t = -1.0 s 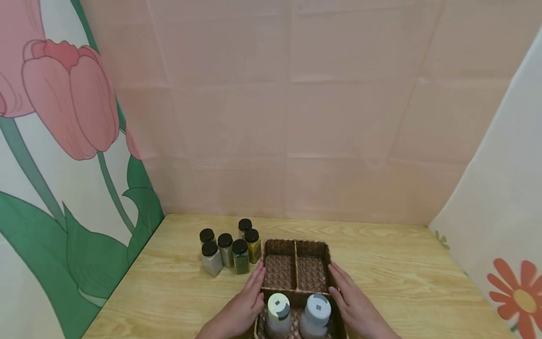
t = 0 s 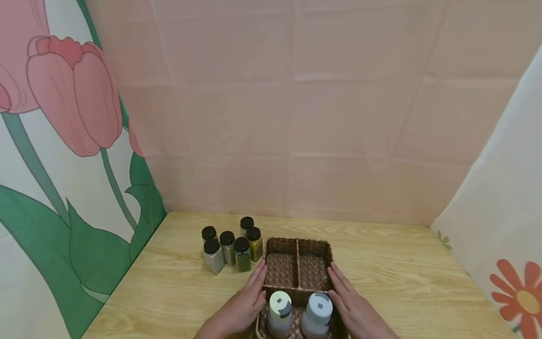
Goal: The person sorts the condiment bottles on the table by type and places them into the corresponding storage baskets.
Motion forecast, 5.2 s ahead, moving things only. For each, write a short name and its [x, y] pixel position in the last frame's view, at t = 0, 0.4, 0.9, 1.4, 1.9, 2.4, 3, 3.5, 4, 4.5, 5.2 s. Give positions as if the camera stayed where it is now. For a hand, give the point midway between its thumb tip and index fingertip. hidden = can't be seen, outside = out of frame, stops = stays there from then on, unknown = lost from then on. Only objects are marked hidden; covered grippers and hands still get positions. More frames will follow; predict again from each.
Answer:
left hand: [282, 276] [282, 276] [277, 274] [255, 266] [230, 254] [226, 252] [226, 253] [226, 252] [225, 251] [222, 252] [224, 247]

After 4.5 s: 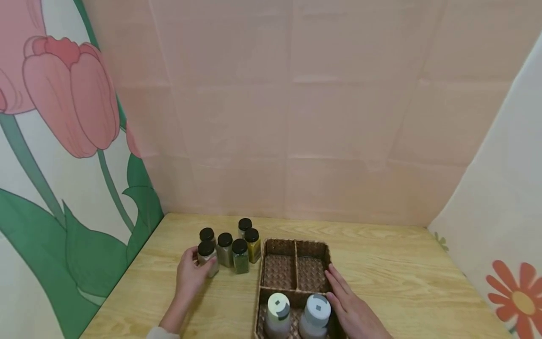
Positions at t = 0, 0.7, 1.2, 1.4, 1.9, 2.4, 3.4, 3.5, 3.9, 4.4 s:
black-capped jar of white seasoning: [208, 257] [208, 253] [216, 249] [221, 247] [236, 245] [246, 243] [275, 240] [277, 241] [289, 243] [299, 239]
left hand: [220, 253] [222, 249] [230, 245] [236, 243] [250, 239] [260, 236] [290, 234] [293, 234] [305, 237] [316, 234]

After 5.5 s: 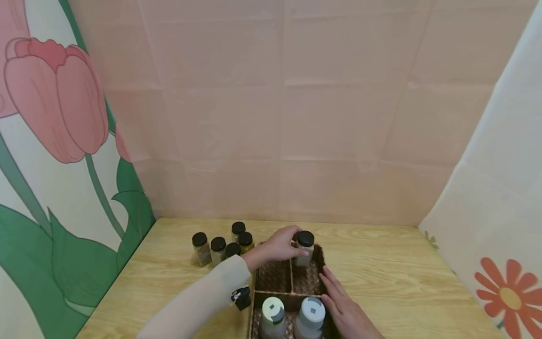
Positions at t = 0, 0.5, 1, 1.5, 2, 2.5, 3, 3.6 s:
left hand: [322, 246] [321, 251] [321, 250] [320, 253] [319, 254] [321, 253] [311, 241] [297, 237]

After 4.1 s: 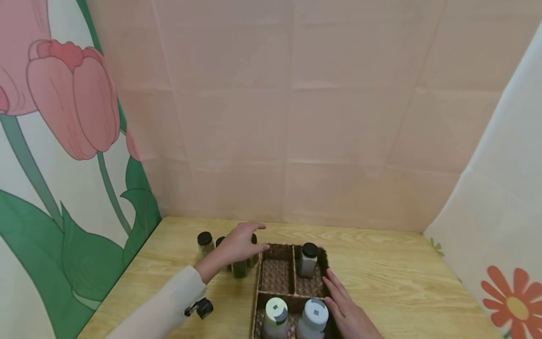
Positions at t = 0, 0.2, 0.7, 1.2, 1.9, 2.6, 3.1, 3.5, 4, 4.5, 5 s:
black-capped jar of brown spice: [207, 245] [207, 245] [207, 245] [207, 245] [207, 245] [207, 247] [207, 247] [205, 244] [200, 237] [204, 228] [213, 225]
left hand: [283, 235] [273, 232] [247, 228] [228, 230] [218, 237] [223, 242] [223, 245] [220, 242] [216, 234] [220, 224] [229, 220]

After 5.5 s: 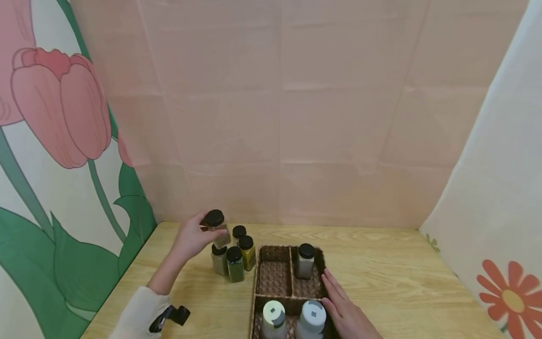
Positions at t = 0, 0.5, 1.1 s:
black-capped jar of brown spice: [218, 229] [232, 229] [247, 232]
left hand: [237, 225] [251, 225] [265, 227]

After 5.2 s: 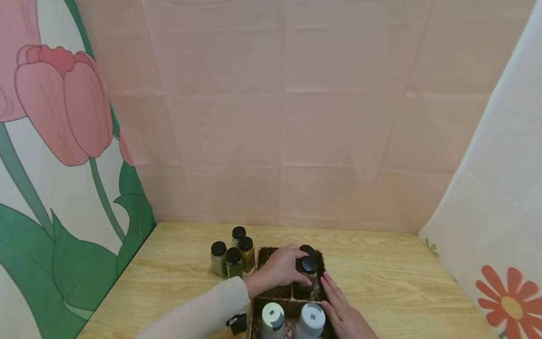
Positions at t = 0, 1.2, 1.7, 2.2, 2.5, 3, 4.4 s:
left hand: [325, 270] [321, 273] [321, 272] [311, 263] [304, 259] [289, 250] [234, 241]

